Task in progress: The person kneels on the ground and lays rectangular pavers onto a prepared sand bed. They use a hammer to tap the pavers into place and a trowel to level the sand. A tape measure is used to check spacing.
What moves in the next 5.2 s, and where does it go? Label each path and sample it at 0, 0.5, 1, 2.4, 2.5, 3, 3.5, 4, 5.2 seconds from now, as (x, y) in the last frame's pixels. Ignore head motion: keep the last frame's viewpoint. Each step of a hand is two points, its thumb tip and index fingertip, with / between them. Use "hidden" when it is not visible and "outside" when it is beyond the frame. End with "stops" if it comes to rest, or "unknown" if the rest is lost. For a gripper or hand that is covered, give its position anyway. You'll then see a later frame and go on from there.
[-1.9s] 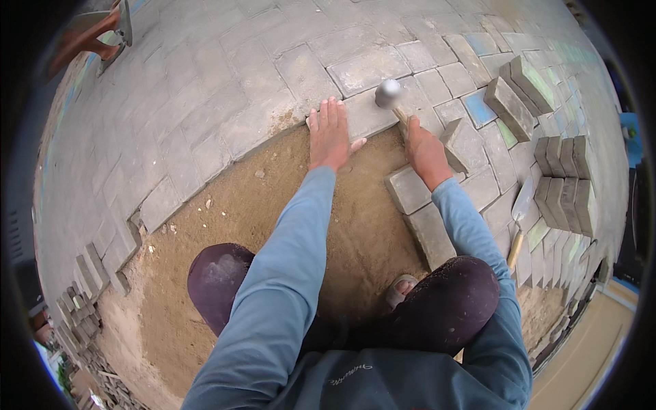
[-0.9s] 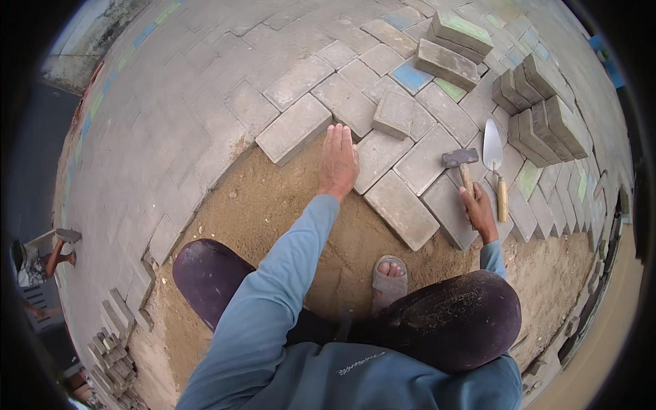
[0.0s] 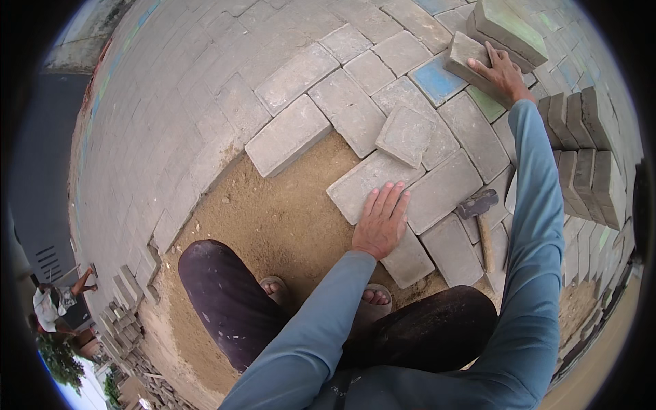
wooden-handled hammer: (483, 223) (483, 223) (483, 223) (483, 223) (483, 223) (483, 223) (483, 223) (483, 223) (457, 240)
gray paver with dark stains: (480, 68) (477, 103) (480, 187) (382, 249) (366, 252) (338, 227) (344, 233) (341, 231) (331, 229)
left hand: (403, 219)/(405, 194) (409, 212)/(409, 188) (396, 213)/(399, 196) (355, 230)/(358, 222) (336, 225)/(342, 223) (306, 188)/(311, 199) (311, 187)/(315, 199) (305, 185)/(306, 202) (332, 242)/(334, 232)
right hand: (466, 64)/(487, 44) (469, 112)/(495, 90) (473, 196)/(509, 157) (399, 276)/(405, 234) (376, 283)/(387, 243) (325, 256)/(331, 235) (366, 277)/(368, 281) (367, 255)/(366, 262) (459, 259)/(467, 254)

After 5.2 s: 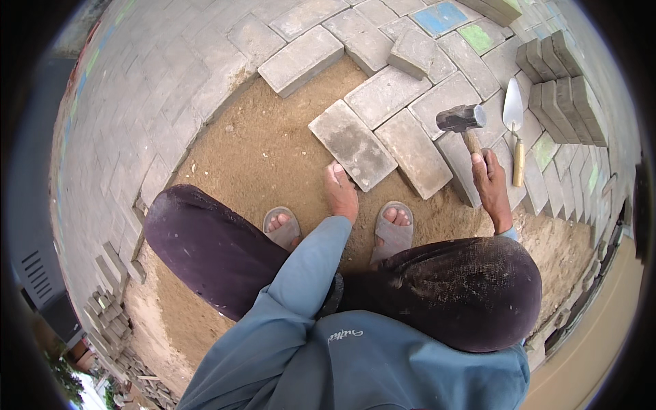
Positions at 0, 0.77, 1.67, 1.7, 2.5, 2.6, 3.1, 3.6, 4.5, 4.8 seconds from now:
wooden-handled hammer: (469, 138) (400, 171) (470, 161) stops
pale gray paver: (588, 111) (588, 111) (588, 111) (588, 111) (586, 125) (587, 126) (580, 117) (572, 116) (292, 83) (308, 87)
left hand: (342, 165)/(340, 160) (345, 163)/(341, 166) (390, 140)/(379, 113) (391, 141)/(380, 113) (400, 150)/(384, 120) unknown
right hand: (475, 158)/(478, 159) (405, 191)/(419, 186) (475, 176)/(486, 174) (477, 174)/(488, 171) (596, 116)/(597, 116) (598, 120)/(600, 120) (584, 130)/(590, 105) (573, 130)/(585, 104) (326, 95)/(278, 67) (330, 101)/(290, 74)

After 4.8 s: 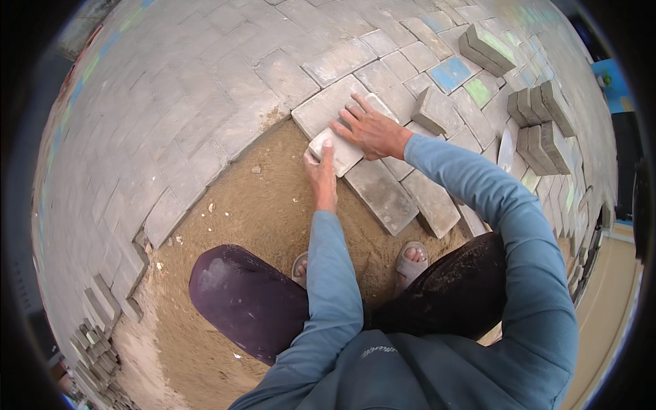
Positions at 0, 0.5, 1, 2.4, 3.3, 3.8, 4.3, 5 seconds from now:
wooden-handled hammer: (474, 205) (474, 205) (474, 205) (400, 115) (368, 122) (312, 149) (338, 140) (398, 133)
left hand: (329, 140)/(318, 142) (319, 147)/(314, 148) (323, 144)/(317, 146) (336, 162)/(324, 159) (343, 166)/(333, 160) (367, 179)/(349, 169) (367, 180)/(348, 170) (356, 179)/(336, 170)
right hand: (364, 151)/(332, 122) (397, 133)/(386, 108) (481, 177)/(484, 167) (406, 126)/(420, 127) (381, 132)/(390, 122) (336, 147)/(332, 142) (353, 148)/(365, 135) (403, 146)/(417, 147)

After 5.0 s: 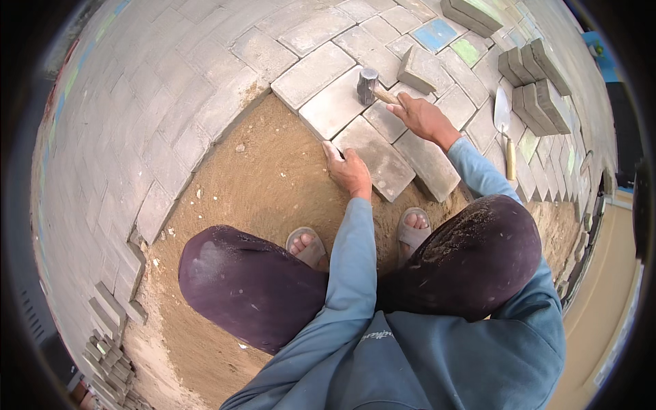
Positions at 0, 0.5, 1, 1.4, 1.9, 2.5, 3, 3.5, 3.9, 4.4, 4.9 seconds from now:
wooden-handled hammer: (384, 95) (443, 210) (467, 154) (472, 155) stops
gray paver with dark stains: (376, 158) (376, 158) (376, 158) (379, 160) (375, 160) (397, 162) (386, 191) (387, 175) (378, 164) (372, 163) (369, 161)
left hand: (345, 147)/(323, 141) (340, 152)/(334, 151) (330, 144)/(323, 143) (326, 141)/(326, 148) (324, 143)/(322, 148) (385, 126)/(364, 125) (402, 144)/(377, 133) (384, 148)/(368, 142) (338, 151)/(328, 149) (353, 163)/(339, 157) (355, 167)/(335, 155)
right hand: (391, 107)/(406, 108) (438, 219)/(441, 218) (467, 163)/(462, 173) (425, 188)/(424, 180) (395, 189)/(394, 183) (408, 191)/(392, 187) (382, 218)/(377, 234) (391, 223)/(382, 226) (396, 196)/(392, 205) (396, 189)/(389, 189) (394, 186)/(396, 195)

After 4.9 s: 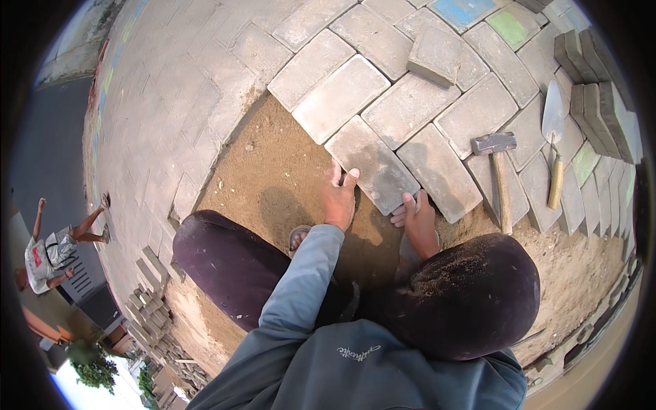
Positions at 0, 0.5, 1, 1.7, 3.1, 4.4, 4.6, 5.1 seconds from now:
left hand: (357, 171)/(340, 155) (357, 168)/(348, 163) (337, 134)/(315, 126) (332, 134)/(323, 116) (309, 141)/(321, 136) (280, 98)/(286, 95) (293, 92)/(299, 89) (292, 97)/(300, 97)
right hand: (404, 194)/(407, 203) (410, 195)/(420, 200) (445, 166)/(445, 161) (443, 156)/(441, 149) (380, 260)/(384, 259) (423, 127)/(423, 120) (430, 128)/(430, 122) (425, 127)/(425, 120)

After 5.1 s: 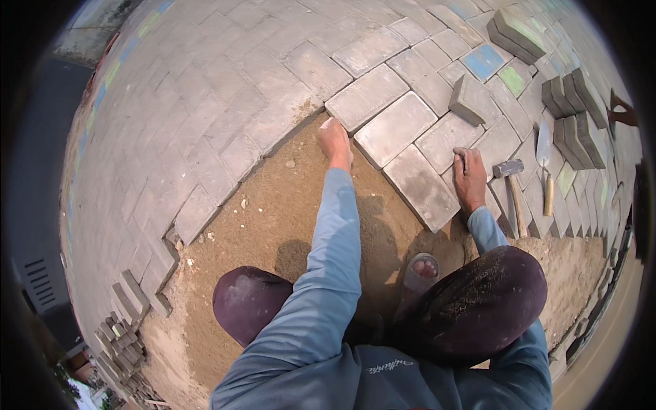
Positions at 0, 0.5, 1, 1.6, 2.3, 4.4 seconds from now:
left hand: (336, 121)/(344, 123) (345, 123)/(345, 121) (349, 128)/(344, 122) (353, 129)/(347, 122) (353, 129)/(346, 121) (462, 186)/(450, 155)
right hand: (459, 157)/(459, 152) (458, 157)/(458, 150) (459, 157)/(459, 151) (460, 157)/(460, 152) (459, 156)/(460, 151) (583, 102)/(583, 76)

